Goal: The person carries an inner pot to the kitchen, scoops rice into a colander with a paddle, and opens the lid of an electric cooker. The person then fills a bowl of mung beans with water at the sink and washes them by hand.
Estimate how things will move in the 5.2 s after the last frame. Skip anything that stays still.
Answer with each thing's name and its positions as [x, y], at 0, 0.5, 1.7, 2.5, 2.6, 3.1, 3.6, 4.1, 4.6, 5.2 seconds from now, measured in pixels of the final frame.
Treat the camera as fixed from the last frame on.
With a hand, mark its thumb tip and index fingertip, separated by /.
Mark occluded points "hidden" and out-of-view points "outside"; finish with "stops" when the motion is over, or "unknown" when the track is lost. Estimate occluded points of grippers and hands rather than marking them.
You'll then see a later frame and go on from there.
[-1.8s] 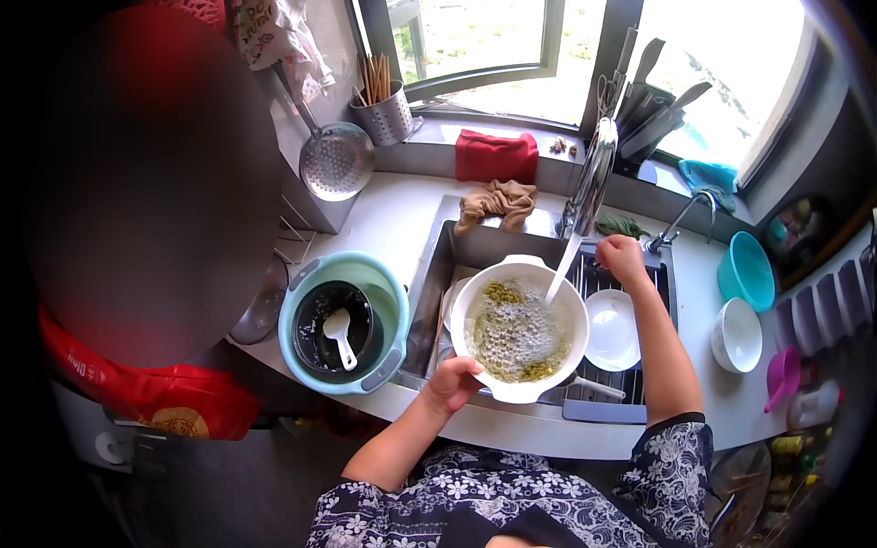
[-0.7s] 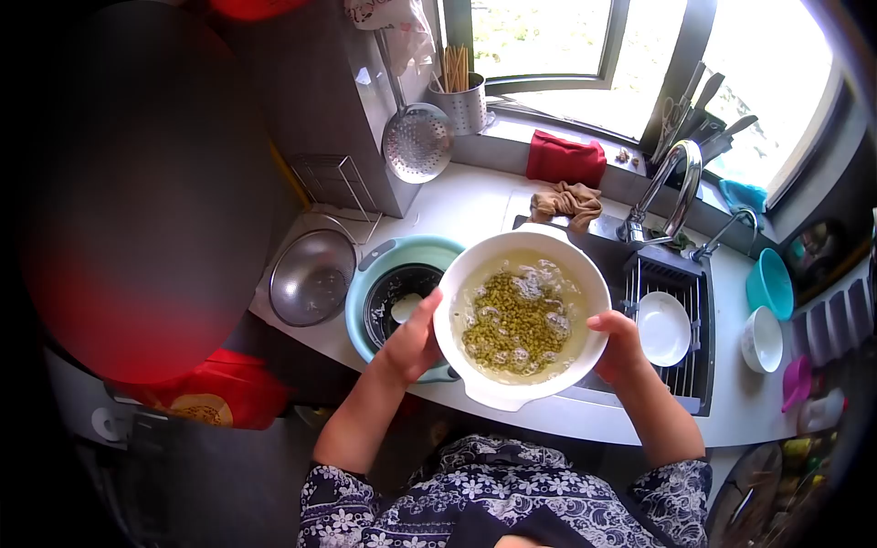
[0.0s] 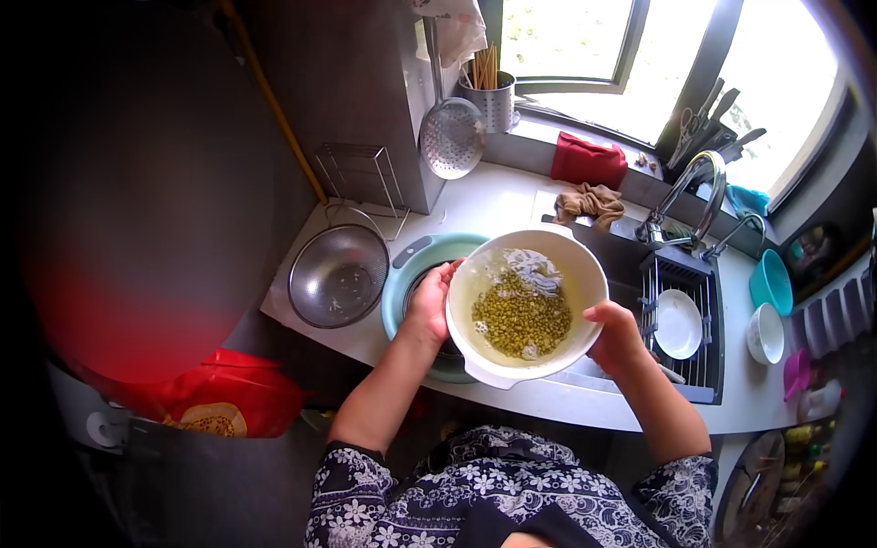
left hand: [447, 265]/[463, 262] [454, 267]/[467, 267] [456, 276]/[475, 271] [459, 278]/[476, 276] [461, 280]/[476, 280] [460, 280]/[475, 278] [461, 281]/[479, 279] [460, 279]/[477, 278] [465, 283]/[482, 282] [475, 287]/[498, 282]
right hand: [590, 311]/[564, 294] [585, 309]/[568, 285] [585, 315]/[566, 285] [581, 310]/[562, 283] [580, 308]/[562, 284] [578, 305]/[563, 284] [568, 297]/[558, 279] [564, 287]/[559, 275] [559, 278]/[557, 270] [560, 273]/[562, 265]

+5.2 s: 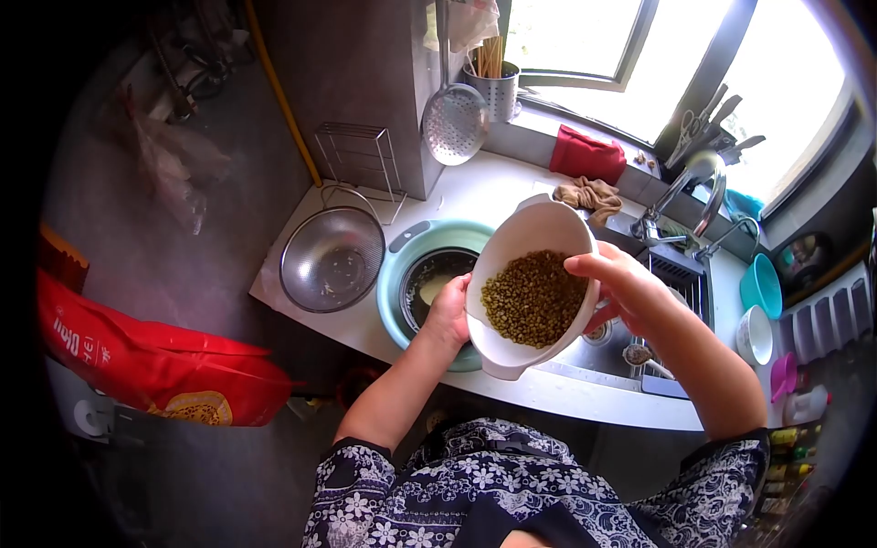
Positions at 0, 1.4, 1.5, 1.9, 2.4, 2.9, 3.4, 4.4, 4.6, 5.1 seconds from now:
white two-handled bowl of mung beans: [533, 286] [646, 311] [649, 308] [644, 294] [647, 289] [648, 300] [642, 302] [632, 308] stops
left hand: [474, 275]/[497, 271] [619, 297]/[596, 259] [631, 311]/[594, 282] [627, 329]/[623, 307] [629, 320]/[625, 302] [626, 330]/[628, 313] [619, 333]/[623, 319] [610, 337]/[611, 321] stops
right hand: [572, 261]/[567, 254] [683, 324]/[659, 304] [687, 324]/[663, 306] [685, 266]/[687, 250] [679, 258]/[679, 245] [629, 310]/[626, 292] [649, 334]/[629, 331] [682, 252]/[677, 251] [680, 251]/[676, 253] [682, 237]/[680, 244]

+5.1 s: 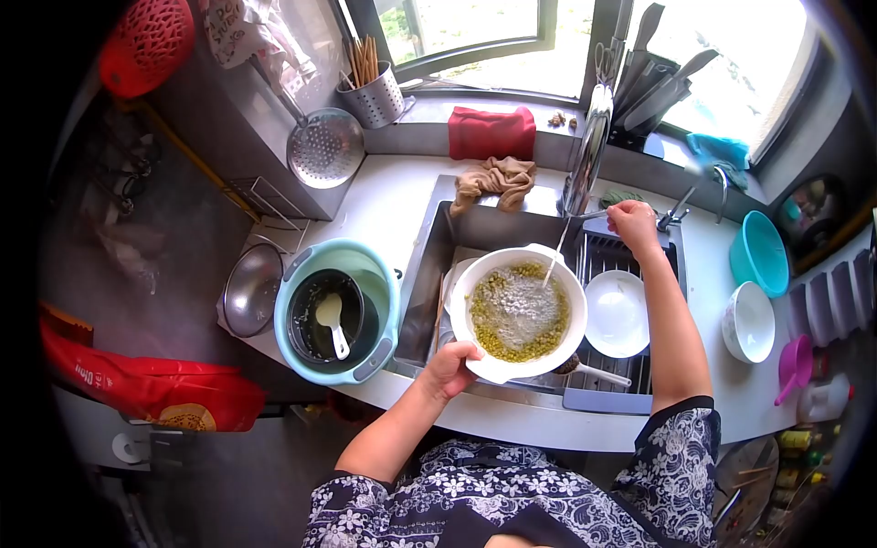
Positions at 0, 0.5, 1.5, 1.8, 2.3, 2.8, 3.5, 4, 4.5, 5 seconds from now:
white two-handled bowl of mung beans: [518, 312] [483, 315] [354, 319] [354, 313] [354, 309] stops
left hand: [478, 355]/[496, 328] [424, 366]/[451, 332] [290, 287]/[301, 283] [296, 285]/[307, 281] [300, 284]/[313, 277] [302, 285]/[313, 278] [310, 288]/[322, 283] [311, 289]/[324, 286] [313, 293]/[328, 287] [318, 296]/[333, 287]
right hand: [610, 208]/[610, 217] [544, 321]/[524, 299] [344, 338]/[358, 308] [332, 330]/[350, 295] [319, 322]/[345, 288] [310, 320]/[339, 285] [285, 303]/[332, 282] [284, 302]/[330, 285] [287, 300]/[336, 286] [300, 305]/[345, 291]

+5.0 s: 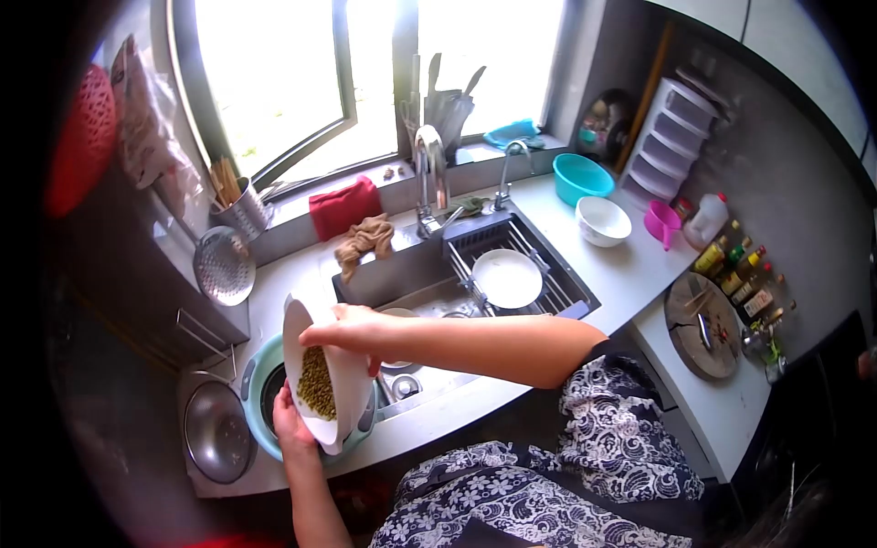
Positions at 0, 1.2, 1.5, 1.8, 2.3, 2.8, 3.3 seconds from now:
white two-handled bowl of mung beans: [326, 370] [504, 316] [578, 290] [609, 278] [613, 279] [622, 282] [620, 271]
left hand: [286, 386]/[295, 370] [505, 314]/[522, 285] [539, 290]/[550, 269] [489, 320]/[488, 303] [380, 411]/[354, 392] [339, 445]/[324, 433] [313, 456]/[300, 439]
right hand: [310, 339]/[325, 335] [563, 323]/[537, 303] [613, 312]/[603, 296] [636, 301]/[627, 293] [637, 302]/[629, 297] [645, 303]/[636, 302] [646, 291]/[648, 285]

